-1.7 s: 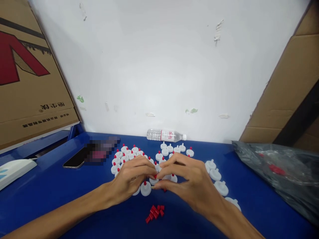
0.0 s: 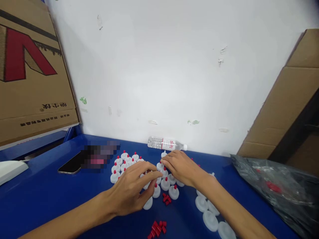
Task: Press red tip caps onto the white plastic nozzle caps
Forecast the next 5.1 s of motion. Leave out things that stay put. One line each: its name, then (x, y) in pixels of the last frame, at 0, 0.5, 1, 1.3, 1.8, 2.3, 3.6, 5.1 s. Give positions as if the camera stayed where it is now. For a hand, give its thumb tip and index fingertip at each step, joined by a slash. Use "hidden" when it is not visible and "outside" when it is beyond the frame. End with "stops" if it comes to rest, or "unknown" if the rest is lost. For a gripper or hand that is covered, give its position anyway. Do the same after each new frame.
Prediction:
white plastic nozzle cap: (165, 161) (171, 170) (177, 171) (176, 173) (179, 178) (166, 185) (162, 183) (203, 165)
small red tip cap: hidden hidden hidden hidden hidden hidden (157, 176) (197, 159)
left hand: (153, 179)/(164, 176) (153, 174)/(162, 171) (154, 176)/(163, 174) (154, 177)/(162, 175) (156, 177)/(163, 175) (152, 179)/(164, 180) (154, 181)/(156, 190) (163, 202)/(168, 204)
right hand: (164, 161)/(163, 166) (176, 167)/(166, 164) (177, 174)/(170, 166) (177, 173)/(169, 167) (176, 178)/(170, 173) (170, 188)/(158, 170) (169, 190)/(160, 182) (199, 156)/(198, 164)

